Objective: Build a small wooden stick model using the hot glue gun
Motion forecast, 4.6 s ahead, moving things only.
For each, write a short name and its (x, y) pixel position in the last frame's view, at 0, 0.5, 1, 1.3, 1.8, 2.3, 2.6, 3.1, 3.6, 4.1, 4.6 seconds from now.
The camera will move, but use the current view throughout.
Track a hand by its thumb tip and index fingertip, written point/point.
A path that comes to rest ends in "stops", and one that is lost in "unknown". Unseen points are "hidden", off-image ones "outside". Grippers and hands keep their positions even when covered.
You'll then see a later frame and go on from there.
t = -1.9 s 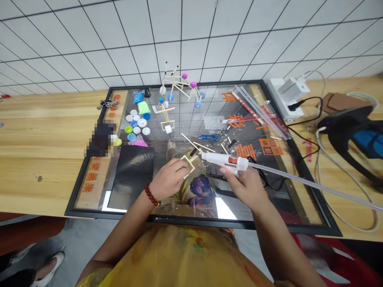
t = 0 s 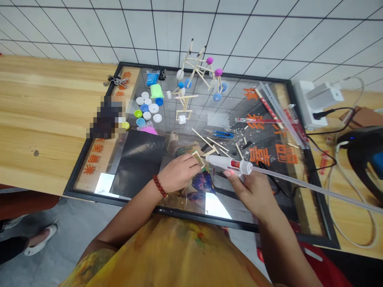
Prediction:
white hot glue gun: (230, 164) (227, 163) (229, 165) (228, 165) (229, 167) (232, 167) (231, 167) (259, 165) (247, 173) (251, 175) (247, 174)
wooden stick fork model with white wheel: (202, 157) (201, 157) (201, 157) (201, 157) (201, 157) (201, 157) (201, 157) (202, 149) (204, 153) stops
left hand: (194, 171)/(198, 172) (194, 171)/(198, 172) (194, 172)/(198, 172) (194, 172)/(198, 173) (194, 171)/(198, 172) (194, 171)/(199, 172) (194, 171)/(199, 173) (197, 155)/(194, 155) (190, 156)/(190, 156) (188, 153)/(190, 156) (191, 155)/(192, 157)
right hand: (225, 171)/(223, 166) (223, 170)/(224, 172) (224, 171)/(225, 171) (223, 173)/(226, 171) (225, 175)/(225, 169) (226, 175)/(225, 167) (226, 175)/(225, 168) (243, 171)/(239, 166) (233, 178)/(230, 170) (236, 180)/(233, 171) (234, 181)/(233, 172)

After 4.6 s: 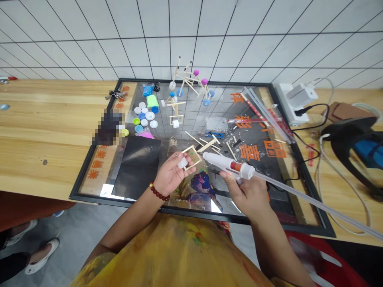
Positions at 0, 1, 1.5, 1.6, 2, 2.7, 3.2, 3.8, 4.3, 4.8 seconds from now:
white hot glue gun: (230, 165) (240, 164) (289, 145) stops
wooden stick fork model with white wheel: (197, 153) (198, 146) (201, 136) (201, 136) (198, 131) (203, 139) (204, 140) (203, 139) (209, 143) (194, 135)
left hand: (183, 154)/(185, 156) (180, 148)/(187, 154) (183, 142)/(188, 144) (183, 139)/(188, 142) (182, 138)/(188, 140) (188, 145)/(193, 147) (189, 145)/(194, 148) (182, 142)/(192, 148) (184, 145)/(196, 150) (172, 139)/(184, 143)
right hand: (222, 174)/(223, 167) (232, 172)/(232, 166) (276, 151)/(279, 155) (273, 150)/(278, 155) unknown

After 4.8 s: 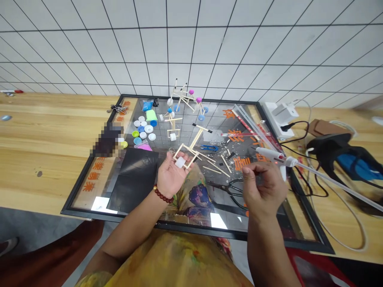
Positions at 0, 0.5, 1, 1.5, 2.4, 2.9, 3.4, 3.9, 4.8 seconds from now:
wooden stick fork model with white wheel: (190, 148) (187, 146) (184, 144) (182, 144) (188, 146) (182, 161) (188, 158) (192, 163) (201, 170)
left hand: (169, 151)/(181, 156) (164, 150)/(178, 153) (160, 150)/(174, 152) (158, 149)/(172, 150) (168, 151)/(180, 154) (173, 153)/(175, 161) (178, 154)/(182, 168) (180, 155)/(187, 178) (197, 163)/(200, 167)
right hand: (240, 168)/(242, 171) (186, 170)/(187, 159) (238, 164)/(242, 164) (277, 153)/(282, 145) (185, 166)/(188, 169) (236, 168)/(236, 172) (300, 182)/(327, 151) (241, 171)/(243, 168) (207, 173)/(207, 175)

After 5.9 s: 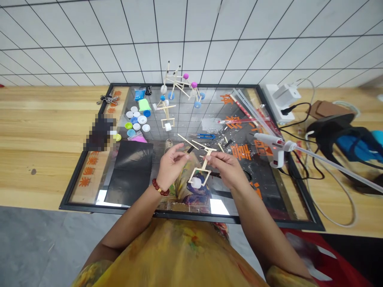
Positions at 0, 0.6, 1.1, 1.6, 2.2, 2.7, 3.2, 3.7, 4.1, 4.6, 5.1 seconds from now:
left hand: (190, 155)/(184, 145) (189, 157)/(179, 138) (189, 156)/(180, 138) (189, 157)/(182, 139) (185, 154)/(178, 136) (176, 146)/(173, 135) (190, 156)/(183, 139) (201, 164)/(200, 169) (203, 163)/(201, 167) (181, 167)/(168, 152) (186, 172)/(174, 161)
right hand: (205, 157)/(206, 161) (205, 157)/(205, 161) (201, 161)/(202, 166) (200, 161)/(202, 167) (200, 161)/(202, 167) (202, 162)/(202, 165) (208, 159)/(206, 160) (208, 156)/(206, 159) (209, 155)/(207, 160) (212, 152)/(211, 160) (206, 153)/(204, 159)

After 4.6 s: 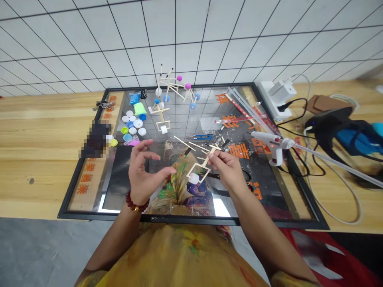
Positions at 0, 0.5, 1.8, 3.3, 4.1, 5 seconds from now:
wooden stick fork model with white wheel: (202, 166) (197, 165) (194, 165) (200, 168) (203, 169) (199, 170)
left hand: (177, 171)/(164, 156) (183, 175)/(171, 165) (180, 165)/(189, 164) (158, 159)/(158, 160) (187, 180)/(186, 174) (194, 168)/(196, 172)
right hand: (208, 154)/(209, 162) (203, 155)/(202, 160) (204, 161)/(203, 154) (219, 188)/(225, 187) (198, 158)/(203, 162) (200, 160)/(205, 166)

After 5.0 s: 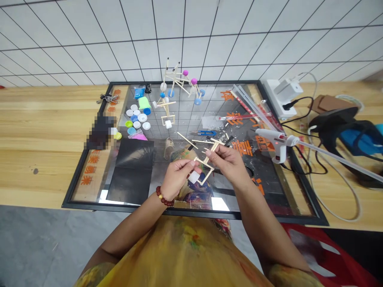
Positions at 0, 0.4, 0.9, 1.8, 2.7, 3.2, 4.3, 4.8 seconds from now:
wooden stick fork model with white wheel: (204, 163) (202, 159) (197, 156) (162, 150) (156, 145) (164, 150) (174, 159) (189, 154)
bunch of short wooden sticks: (205, 143) (205, 143) (205, 143) (208, 148) (236, 140) stops
long thin wooden stick: (187, 140) (187, 140) (187, 140) (193, 136) (204, 119) stops
left hand: (198, 161)/(200, 166) (198, 165)/(196, 160) (195, 170)/(189, 156) (160, 165)/(155, 155) (153, 162)/(149, 153) (161, 168)/(156, 157) (178, 172)/(169, 150) (192, 173)/(172, 147)
right hand: (205, 154)/(210, 160) (204, 148)/(207, 156) (203, 147)/(204, 156) (206, 148)/(200, 145) (195, 175)/(190, 150) (189, 140)/(189, 130) (198, 148)/(197, 145) (197, 145)/(195, 144)

